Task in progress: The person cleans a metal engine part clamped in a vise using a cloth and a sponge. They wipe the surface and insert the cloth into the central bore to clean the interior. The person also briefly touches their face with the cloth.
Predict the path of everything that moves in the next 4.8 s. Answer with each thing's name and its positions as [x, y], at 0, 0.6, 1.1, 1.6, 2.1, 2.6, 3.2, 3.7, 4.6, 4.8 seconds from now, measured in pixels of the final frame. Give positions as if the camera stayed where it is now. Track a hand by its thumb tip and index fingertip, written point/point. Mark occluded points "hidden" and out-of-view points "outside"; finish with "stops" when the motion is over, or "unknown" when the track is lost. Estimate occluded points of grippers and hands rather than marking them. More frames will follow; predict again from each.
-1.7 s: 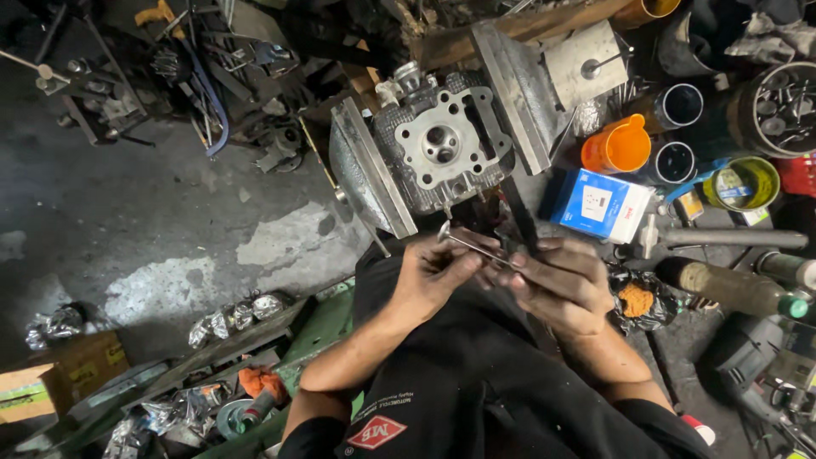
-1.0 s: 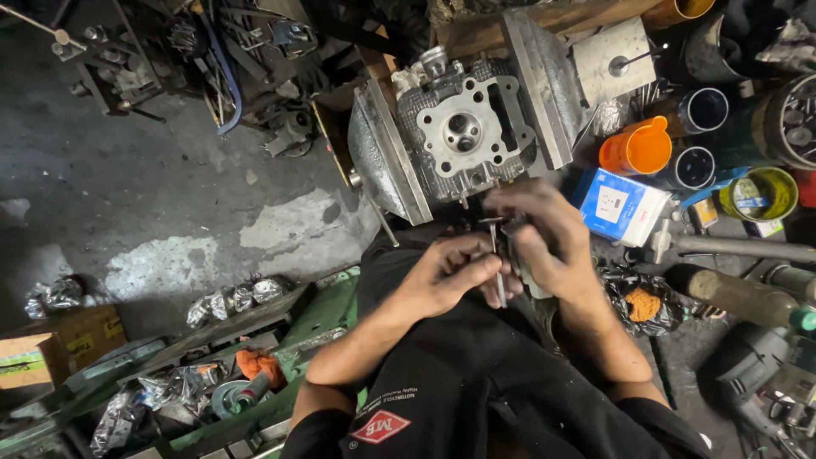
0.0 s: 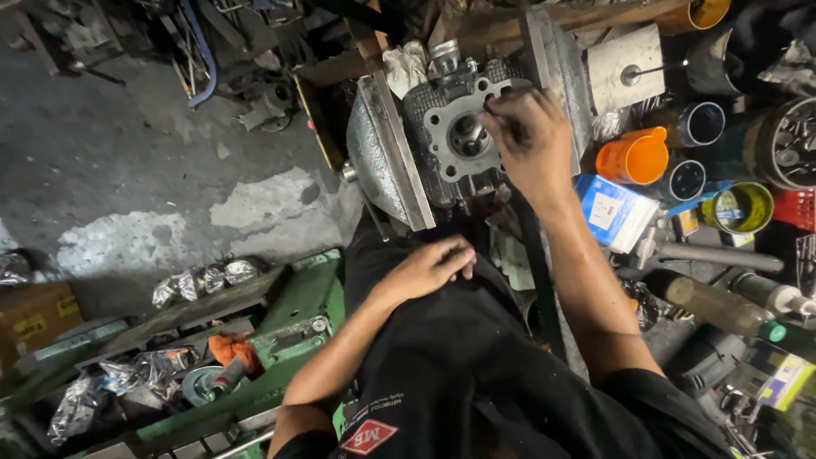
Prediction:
metal engine valve: [473, 133] [470, 129] [473, 142] [475, 144] [472, 146] [476, 143] [472, 144] [475, 144] [474, 148] [470, 150]
left hand: [471, 255]/[472, 264] [459, 223]/[463, 233] [465, 222]/[467, 200] [464, 205]/[467, 193] [466, 206]/[462, 196] [472, 205]/[468, 193] [468, 209]/[467, 197] [468, 205]/[477, 198] [467, 213]/[471, 193] [467, 216]/[467, 197]
right hand: [485, 116]/[499, 110] [480, 125]/[485, 119] [487, 171]/[474, 140] [481, 175]/[476, 147] [475, 176]/[474, 150] [486, 173]/[480, 147] [465, 185]/[464, 158] [465, 177]/[461, 150] [466, 185]/[463, 156] [468, 183]/[466, 160]

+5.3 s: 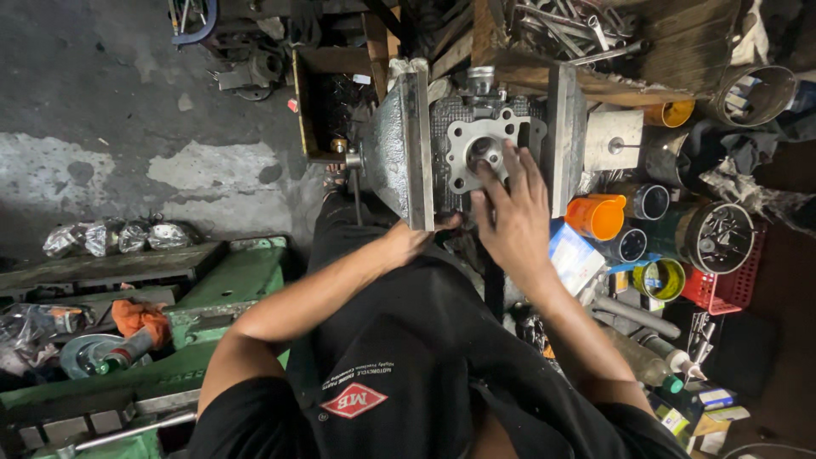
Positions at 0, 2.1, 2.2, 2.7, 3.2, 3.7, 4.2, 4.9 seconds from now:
metal engine valve: [481, 163] [490, 140] [490, 140] [490, 140] [490, 140] [490, 140] hidden hidden
round orange biscuit: [551, 344] [551, 344] [551, 344] [551, 344] [548, 334] [600, 336] outside outside
left hand: [457, 221]/[465, 205] [427, 205]/[428, 185] [424, 208]/[426, 191] [494, 258]/[500, 245] [540, 267]/[546, 259] [504, 248]/[508, 242] [410, 235]/[416, 230] [294, 279]/[297, 266]
right hand: [474, 190]/[478, 163] [709, 173]/[721, 156] [701, 207]/[711, 195] [561, 378]/[559, 361] [581, 340]/[607, 340] [646, 354]/[659, 343] outside outside

